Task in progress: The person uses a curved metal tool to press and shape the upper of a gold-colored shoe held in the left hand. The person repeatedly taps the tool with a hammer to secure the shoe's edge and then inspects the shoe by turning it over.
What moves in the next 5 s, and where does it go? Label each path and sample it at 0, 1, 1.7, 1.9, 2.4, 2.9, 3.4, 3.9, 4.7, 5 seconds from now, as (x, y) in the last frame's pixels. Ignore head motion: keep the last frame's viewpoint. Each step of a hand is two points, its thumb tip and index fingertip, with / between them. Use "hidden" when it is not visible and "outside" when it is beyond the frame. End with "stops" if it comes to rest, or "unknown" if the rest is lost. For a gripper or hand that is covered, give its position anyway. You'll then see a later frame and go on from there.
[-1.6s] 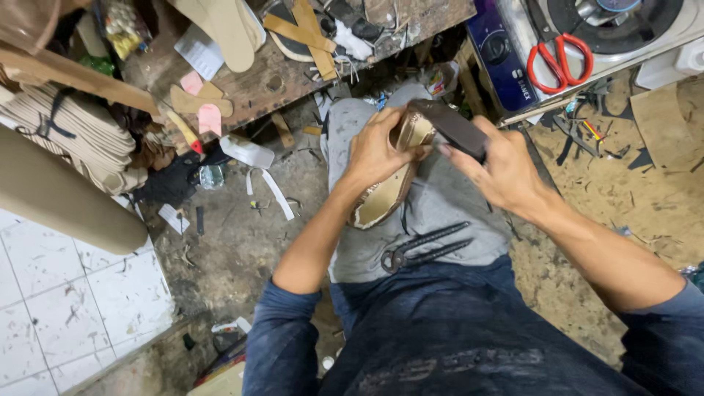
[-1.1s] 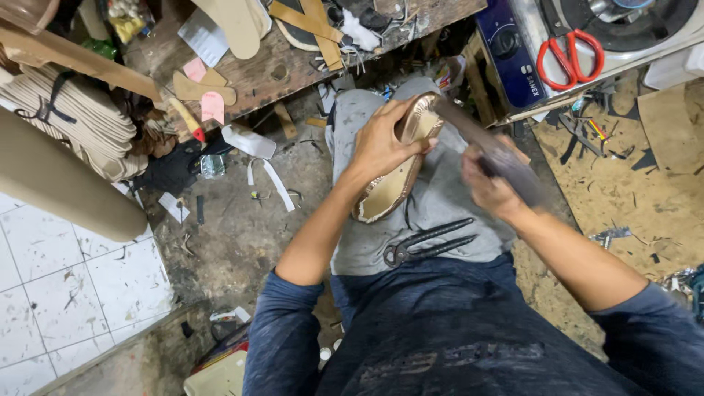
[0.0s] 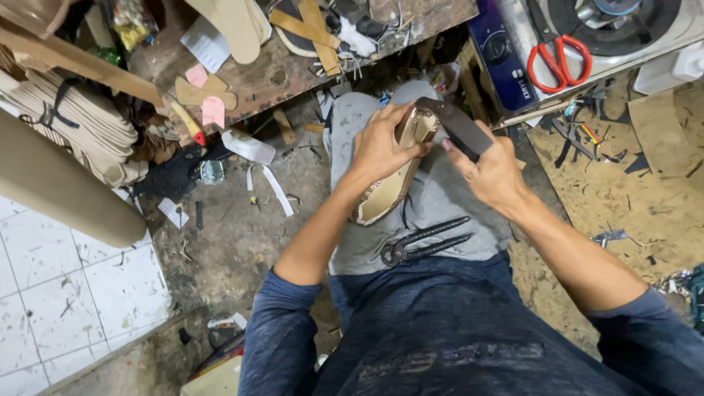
gold shoe on a wooden last: (394, 167) (424, 117) (423, 115) (422, 114) (402, 87) (398, 127) (396, 137) (397, 142) (356, 128) (356, 125)
curved-head cobbler's hammer with black handle: (460, 128) (508, 171) (494, 127) (504, 123) (554, 127) (561, 214) (527, 192) (520, 116) (462, 209) (418, 174)
left hand: (429, 148)/(414, 102) (421, 157)/(429, 95) (414, 148)/(437, 90) (413, 149)/(435, 91) (416, 123)/(399, 55) (423, 150)/(383, 92) (421, 167)/(377, 112) (413, 175)/(370, 118) (373, 136)/(325, 97) (369, 143)/(326, 108)
right hand: (463, 147)/(468, 142) (484, 180)/(494, 158) (478, 149)/(483, 130) (490, 141)/(490, 144) (523, 149)/(524, 161) (518, 218)/(524, 194) (489, 198)/(503, 179) (487, 152)/(488, 164) (438, 212)/(445, 191) (406, 182)/(422, 164)

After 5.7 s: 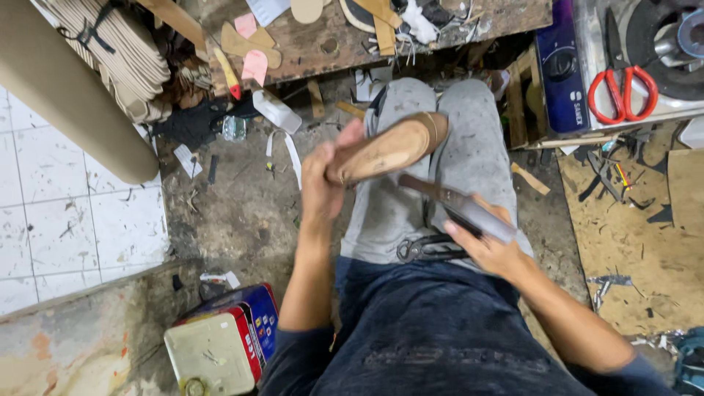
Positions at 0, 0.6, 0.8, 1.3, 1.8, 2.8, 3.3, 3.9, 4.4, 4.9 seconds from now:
gold shoe on a wooden last: (387, 150) (445, 139) (444, 175) (382, 95) (391, 94) (401, 100) (400, 103) (361, 95) (356, 96) (427, 141)
curved-head cobbler's hammer with black handle: (462, 209) (497, 256) (497, 256) (492, 258) (487, 251) stops
black metal pincers: (433, 250) (433, 250) (433, 250) (433, 250) (433, 250) (440, 207) (416, 193) outside (484, 10) (484, 10)
left hand: (329, 148)/(349, 136) (409, 191)/(417, 169) (391, 157)/(416, 131) (395, 96)/(374, 70) (408, 91)/(391, 68) (419, 111)/(399, 79) (414, 112)/(394, 79) (357, 75)/(352, 64) (344, 74)/(339, 64) (374, 75)/(423, 58)
right hand: (449, 228)/(455, 217) (437, 223)/(473, 172) (449, 216)/(444, 194) (466, 248)/(471, 245) (423, 252)/(431, 233) (424, 196)/(426, 195) (415, 177)/(408, 184) (475, 16)/(489, 2) (444, 54)/(443, 44) (431, 215)/(443, 169)

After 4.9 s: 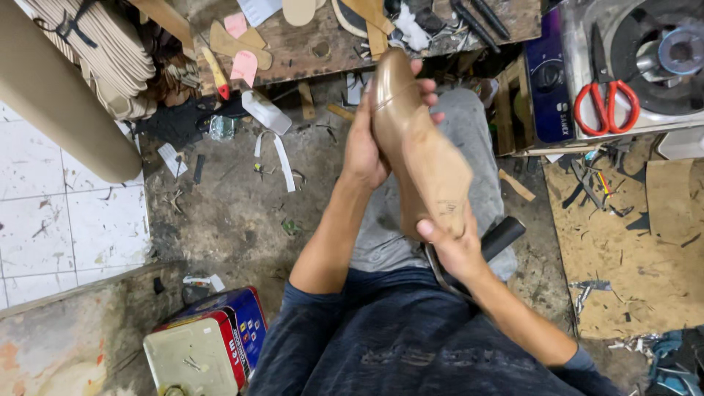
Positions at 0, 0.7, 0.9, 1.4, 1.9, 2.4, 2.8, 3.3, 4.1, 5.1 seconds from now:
gold shoe on a wooden last: (418, 148) (409, 163) (415, 160) (406, 217) (396, 223) (399, 222) (400, 224) (403, 224) (399, 225) (396, 225)
curved-head cobbler's hammer with black handle: (475, 255) (475, 255) (475, 255) (462, 274) (468, 217) (479, 219) (436, 215) (418, 224) (438, 215) (468, 215)
left hand: (367, 81)/(416, 66) (375, 94)/(438, 98) (357, 88)/(424, 86) (394, 156)/(414, 145) (374, 153)/(403, 158) (376, 154)/(403, 158) (384, 158)/(413, 162) (389, 155)/(418, 162) (383, 156)/(414, 162) (377, 159)/(410, 161)
right hand: (421, 223)/(433, 177) (408, 237)/(442, 196) (410, 237)/(445, 195) (494, 281)/(474, 246) (460, 248)/(467, 232) (449, 230)/(453, 217) (431, 239)/(440, 224) (426, 243)/(439, 224) (436, 235)/(441, 218) (444, 233)/(448, 210)

